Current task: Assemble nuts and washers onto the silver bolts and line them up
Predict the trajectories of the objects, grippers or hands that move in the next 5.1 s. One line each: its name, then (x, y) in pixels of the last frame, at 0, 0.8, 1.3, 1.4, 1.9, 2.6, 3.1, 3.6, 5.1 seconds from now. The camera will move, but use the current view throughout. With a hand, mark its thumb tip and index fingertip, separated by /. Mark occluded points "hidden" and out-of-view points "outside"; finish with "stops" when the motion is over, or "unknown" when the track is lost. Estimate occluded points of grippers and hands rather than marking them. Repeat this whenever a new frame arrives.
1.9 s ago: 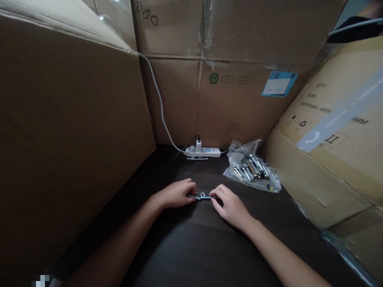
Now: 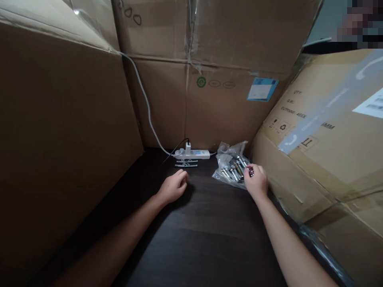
silver bolt: (250, 171) (228, 171) (199, 180) (199, 181) (201, 184) (203, 187) stops
left hand: (183, 183)/(187, 183) (189, 180)/(192, 176) (194, 181)/(195, 180) (194, 182)/(196, 181) (195, 186)/(200, 184) (200, 189)/(196, 194) (199, 184)/(196, 194) (200, 188)/(200, 188) (198, 184)/(196, 192)
right hand: (248, 170)/(247, 167) (226, 168)/(225, 168) (205, 183)/(202, 180) (204, 185)/(201, 181) (201, 187)/(198, 188) (201, 189)/(200, 191) stops

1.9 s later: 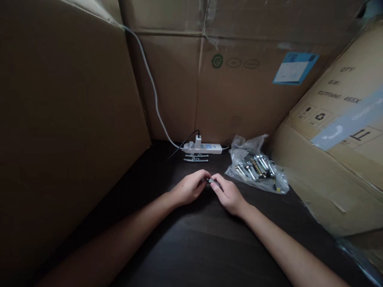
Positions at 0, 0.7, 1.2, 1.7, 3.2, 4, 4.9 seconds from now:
left hand: (206, 183)/(211, 180) (211, 186)/(207, 192) (211, 180)/(207, 191) (212, 185)/(212, 186) (209, 180)/(207, 190) (213, 186)/(210, 188) (210, 182)/(208, 189)

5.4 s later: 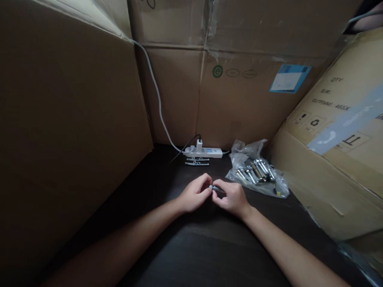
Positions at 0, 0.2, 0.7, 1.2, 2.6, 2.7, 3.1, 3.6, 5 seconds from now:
left hand: (211, 189)/(212, 188) (212, 185)/(210, 191) (210, 191)/(211, 188) (211, 185)/(211, 187) (212, 183)/(208, 198) (212, 183)/(207, 197) (214, 187)/(213, 190) (209, 178)/(200, 190) (214, 193)/(216, 189)

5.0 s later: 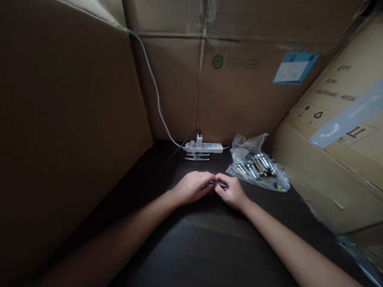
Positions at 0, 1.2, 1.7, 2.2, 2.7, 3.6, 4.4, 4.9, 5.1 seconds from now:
silver bolt: (218, 183) (218, 183) (217, 182) (219, 179) (217, 183) (217, 186) (208, 182) (201, 166) (200, 164)
silver bolt sleeve: hidden hidden hidden hidden (210, 185) (196, 185) (197, 183) (189, 167) (188, 164)
small silver nut: hidden hidden hidden hidden hidden (203, 187) (200, 179) (193, 164) (194, 162)
silver washer: hidden hidden hidden hidden hidden (208, 188) (204, 179) (197, 164) (197, 162)
left hand: (213, 187)/(215, 183) (210, 190)/(212, 182) (212, 187)/(212, 183) (207, 192)/(208, 188) (215, 190)/(215, 184) (191, 186)/(190, 184) (196, 185)/(194, 182) (190, 168)/(189, 167) (189, 166)/(189, 164)
right hand: (215, 185)/(212, 186) (213, 185)/(211, 185) (217, 178)/(215, 187) (219, 176)/(221, 186) (219, 182)/(217, 183) (219, 186)/(220, 190) (210, 182)/(207, 182) (206, 167)/(203, 166) (206, 166)/(203, 164)

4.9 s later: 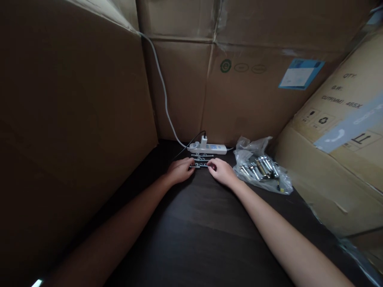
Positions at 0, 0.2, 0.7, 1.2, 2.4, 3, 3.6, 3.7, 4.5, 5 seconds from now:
silver bolt with sleeve and nut: hidden hidden hidden (262, 164) (238, 172) (217, 192) (220, 197) (221, 198) (225, 201) (227, 200)
left hand: (195, 168)/(194, 167) (194, 166)/(194, 164) (190, 165)/(193, 164) (190, 167)/(194, 166) (207, 183)/(211, 178) (211, 195)/(216, 190) (215, 196)/(216, 197) (215, 195)/(214, 198) (221, 202)/(219, 201) (220, 200)/(220, 199)
right hand: (210, 168)/(208, 167) (210, 166)/(207, 164) (249, 160)/(247, 160) (257, 164)/(258, 165) (240, 176)/(238, 174) (218, 195)/(213, 191) (220, 200)/(214, 197) (220, 201)/(214, 198) (222, 206)/(219, 200) (224, 206)/(221, 200)

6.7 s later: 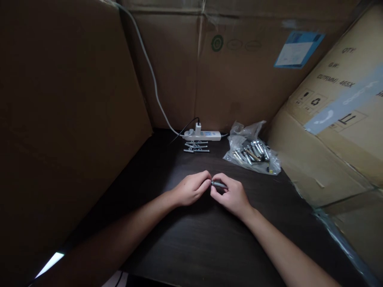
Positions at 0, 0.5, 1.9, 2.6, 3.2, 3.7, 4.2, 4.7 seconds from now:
left hand: (211, 182)/(210, 186) (212, 185)/(213, 183) (210, 185)/(210, 184) (208, 188)/(212, 184) (209, 184)/(203, 191) (207, 189)/(212, 183) (210, 188)/(211, 184) (202, 183)/(199, 181)

